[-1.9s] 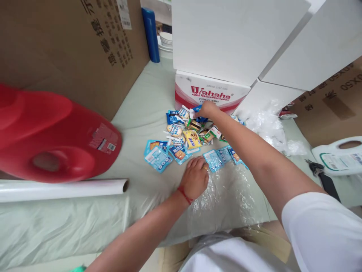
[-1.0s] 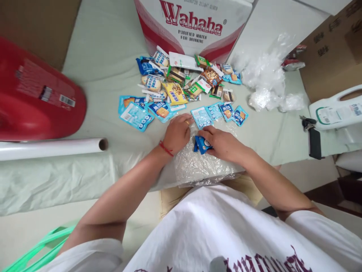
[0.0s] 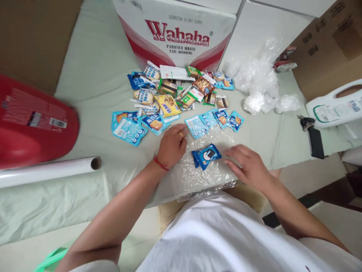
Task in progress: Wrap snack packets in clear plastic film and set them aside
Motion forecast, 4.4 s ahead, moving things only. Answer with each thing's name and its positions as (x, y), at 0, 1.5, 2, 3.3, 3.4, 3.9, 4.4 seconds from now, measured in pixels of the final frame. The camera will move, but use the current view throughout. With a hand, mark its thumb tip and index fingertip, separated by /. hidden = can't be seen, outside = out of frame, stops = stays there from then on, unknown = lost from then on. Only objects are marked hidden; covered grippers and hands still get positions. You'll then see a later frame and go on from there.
dark blue snack packets: (206, 156) (206, 156) (212, 152) (210, 154) (209, 154) (204, 157) (202, 154)
clear plastic film sheet: (205, 170) (196, 151) (208, 146) (209, 149) (207, 150) (194, 156) (187, 156)
left hand: (185, 138)/(191, 132) (206, 221)/(220, 217) (203, 161)/(207, 152) (208, 159)/(213, 156) (207, 158)/(210, 153) (193, 150)/(180, 130) (185, 145)/(178, 133)
right hand: (224, 166)/(216, 155) (214, 145)/(217, 148) (235, 155)/(226, 139) (208, 132)/(207, 132) (210, 141)/(204, 138) (212, 163)/(195, 155) (212, 166)/(194, 167)

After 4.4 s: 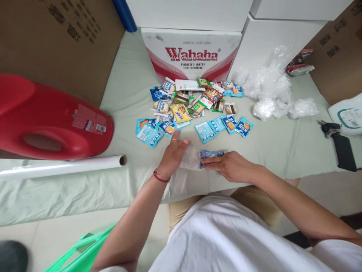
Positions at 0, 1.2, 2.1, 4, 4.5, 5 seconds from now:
dark blue snack packets: (210, 157) (217, 160) (207, 157) hidden hidden (305, 63)
clear plastic film sheet: (195, 159) (224, 165) (205, 155) hidden hidden (302, 67)
left hand: (194, 148)/(188, 137) (215, 164)/(221, 152) (191, 156)/(196, 154) unknown
right hand: (219, 170)/(202, 169) (244, 147)/(239, 141) (211, 150)/(210, 151) unknown

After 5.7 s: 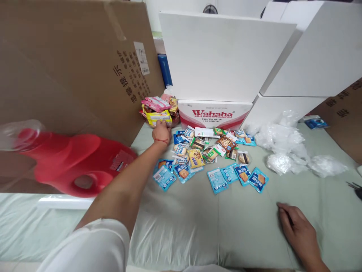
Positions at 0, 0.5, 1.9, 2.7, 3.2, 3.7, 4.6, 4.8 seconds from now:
pink translucent plastic bowl: (165, 121) (159, 153) (289, 209) (311, 138) (317, 121) (319, 125) stops
bunch of pink, yellow and red snack packets: (158, 110) (155, 137) (218, 147) stops
crumpled clear plastic film: (279, 162) (279, 162) (279, 162) (279, 162) (279, 162) (279, 162) (287, 168) (277, 185)
left hand: (170, 129)/(167, 124) (165, 162)/(162, 163) (239, 195)/(246, 198) unknown
right hand: (281, 211)/(277, 206) (282, 211)/(277, 205) outside/(306, 231) unknown

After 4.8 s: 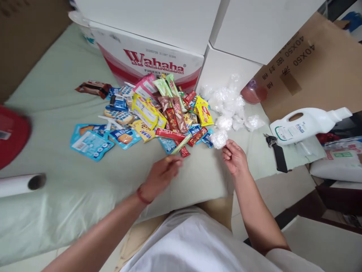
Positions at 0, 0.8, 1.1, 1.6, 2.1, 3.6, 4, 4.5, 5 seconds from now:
crumpled clear plastic film: (219, 138) (201, 153) (197, 156) (189, 156) (193, 152) (201, 162) (192, 173) (192, 164) (185, 163)
left hand: (180, 165)/(182, 164) (194, 166)/(192, 164) (194, 166)/(189, 163) (192, 157)/(187, 162) (192, 158)/(189, 157) (189, 154)/(189, 158) (195, 160)/(190, 165) (187, 153)/(187, 161) (181, 151)/(183, 157)
right hand: (226, 143)/(228, 143) (202, 160)/(206, 158) (197, 163)/(201, 161) (189, 170)/(187, 165) (192, 158)/(193, 160) (217, 156)/(217, 158) (207, 161)/(207, 164) (209, 154)/(211, 157) (186, 159)/(187, 163)

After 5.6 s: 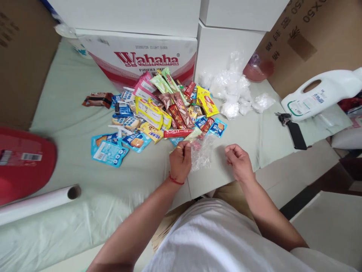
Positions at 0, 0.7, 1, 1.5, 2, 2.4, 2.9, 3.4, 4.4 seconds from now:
crumpled clear plastic film: (203, 152) (207, 159) (204, 158) (205, 169) (208, 166) (204, 170) (202, 169) (203, 172) (203, 173)
left hand: (189, 144)/(191, 146) (204, 151)/(200, 147) (180, 145)/(183, 153) (169, 145)/(170, 158) (179, 149)/(182, 157) (177, 147)/(188, 155) (183, 149)/(186, 154) (187, 155)/(183, 158) (188, 154)/(188, 157)
right hand: (223, 149)/(225, 153) (208, 152)/(206, 154) (224, 150)/(222, 153) (236, 155)/(235, 157) (235, 143)/(234, 142) (191, 150)/(192, 150) (194, 148)/(196, 149) (189, 153)/(189, 150) (192, 152)/(196, 154)

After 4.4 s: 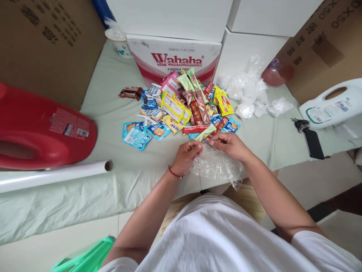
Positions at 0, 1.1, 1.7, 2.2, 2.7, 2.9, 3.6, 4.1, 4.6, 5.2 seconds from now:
crumpled clear plastic film: (217, 164) (223, 144) (231, 150) (217, 154) (219, 157) (214, 160) (209, 167) (216, 175) (216, 186) (214, 157)
left hand: (204, 145)/(203, 149) (223, 147)/(217, 148) (218, 147)/(214, 148) (189, 139)/(190, 148) (177, 143)/(175, 151) (179, 147)/(176, 152) (169, 149)/(165, 150) (178, 157)/(176, 165) (178, 183)/(175, 195) (180, 142)/(180, 143)
right hand: (209, 143)/(211, 146) (223, 145)/(220, 147) (220, 149)/(221, 152) (241, 153)/(241, 158) (254, 148)/(256, 152) (250, 144)/(250, 148) (244, 155)/(242, 158) (245, 169)/(242, 159) (228, 161)/(229, 161) (229, 123)/(227, 123)

